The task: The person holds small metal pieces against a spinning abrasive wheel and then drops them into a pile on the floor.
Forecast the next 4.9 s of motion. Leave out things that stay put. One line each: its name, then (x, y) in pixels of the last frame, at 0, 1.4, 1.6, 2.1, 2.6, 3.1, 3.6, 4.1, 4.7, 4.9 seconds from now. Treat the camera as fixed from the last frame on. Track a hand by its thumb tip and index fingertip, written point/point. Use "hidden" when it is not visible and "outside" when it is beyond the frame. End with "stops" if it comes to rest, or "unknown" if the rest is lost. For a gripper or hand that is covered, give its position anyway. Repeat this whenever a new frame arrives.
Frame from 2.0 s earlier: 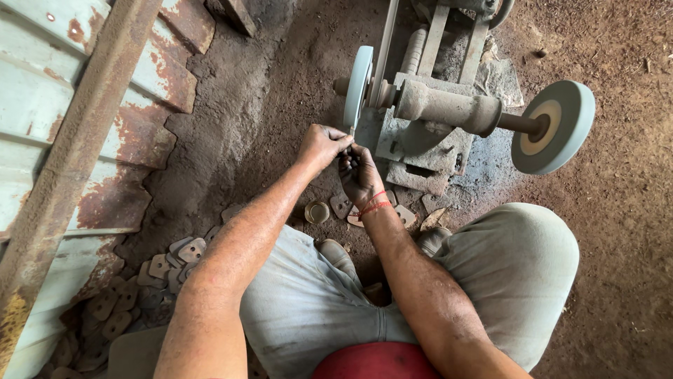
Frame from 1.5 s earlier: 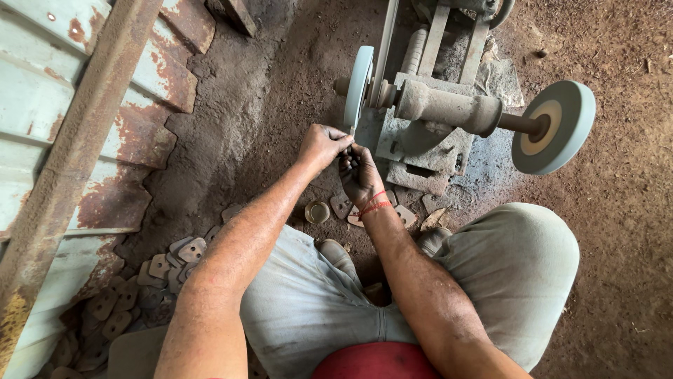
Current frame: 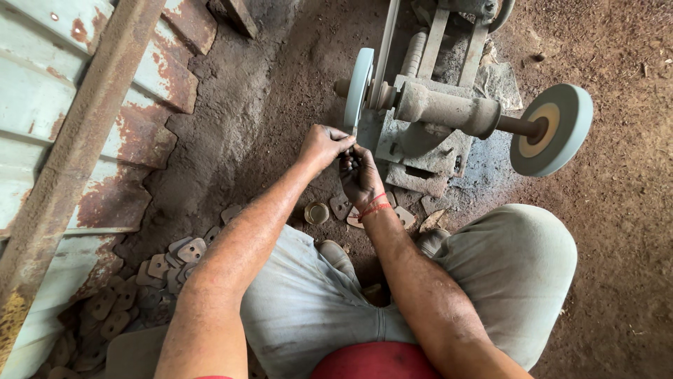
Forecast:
small metal piece: (354, 133) (345, 141) (345, 142) (345, 142) (345, 140) (344, 143) (339, 139) stops
left hand: (353, 140)/(351, 142) (337, 145)/(340, 138) (336, 145)/(340, 138) (337, 144)/(339, 138) (338, 145)/(339, 137) (339, 148)/(339, 139) (342, 150)/(334, 144) (345, 156)/(338, 148) (338, 152)/(339, 142) (337, 151)/(340, 142)
right hand: (358, 145)/(355, 149) (338, 152)/(340, 150) (338, 152)/(340, 150) (338, 152)/(338, 150) (339, 152)/(336, 148) (339, 152)/(335, 148) (346, 153)/(339, 155) (349, 154)/(345, 158) (346, 151)/(340, 149) (343, 153)/(338, 147)

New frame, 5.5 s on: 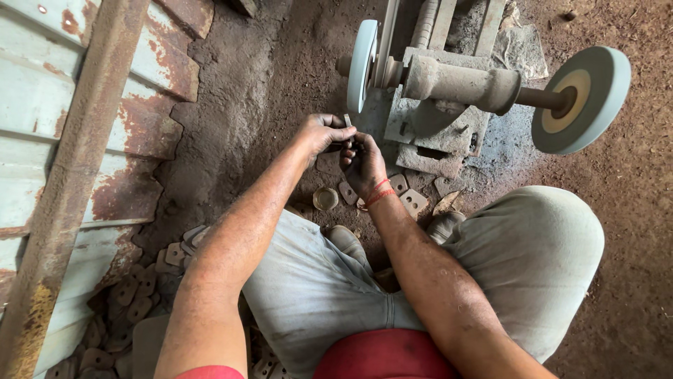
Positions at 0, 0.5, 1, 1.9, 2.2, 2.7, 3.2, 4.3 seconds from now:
small metal piece: (348, 123) (351, 125) (350, 133) (350, 124) (347, 147) hidden hidden (351, 127)
left hand: (353, 130)/(348, 131) (345, 136)/(350, 125) (344, 139)/(351, 131) (345, 134)/(343, 125) (340, 135)/(331, 133) (331, 130)/(321, 137) (332, 128)/(323, 134) (347, 142)/(345, 132)
right hand: (359, 132)/(355, 139) (351, 136)/(349, 132) (349, 139)/(346, 135) (352, 136)/(345, 137) (353, 145)/(347, 149) (332, 199)/(334, 201) (327, 194)/(329, 195) (361, 120)/(360, 126)

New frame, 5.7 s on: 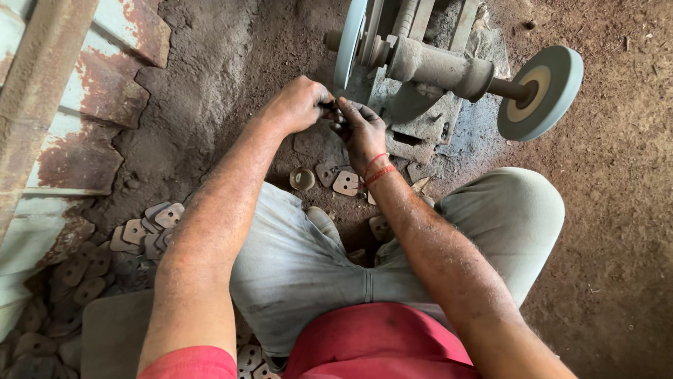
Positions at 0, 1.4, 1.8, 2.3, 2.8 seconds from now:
left hand: (322, 112)/(330, 106) (342, 106)/(335, 119) (296, 112)/(295, 113) (301, 101)/(287, 115) (306, 135)/(296, 151)
right hand: (346, 101)/(343, 103) (338, 117)/(340, 120) (318, 156)/(321, 154) (295, 195)/(297, 195) (316, 169)/(320, 166)

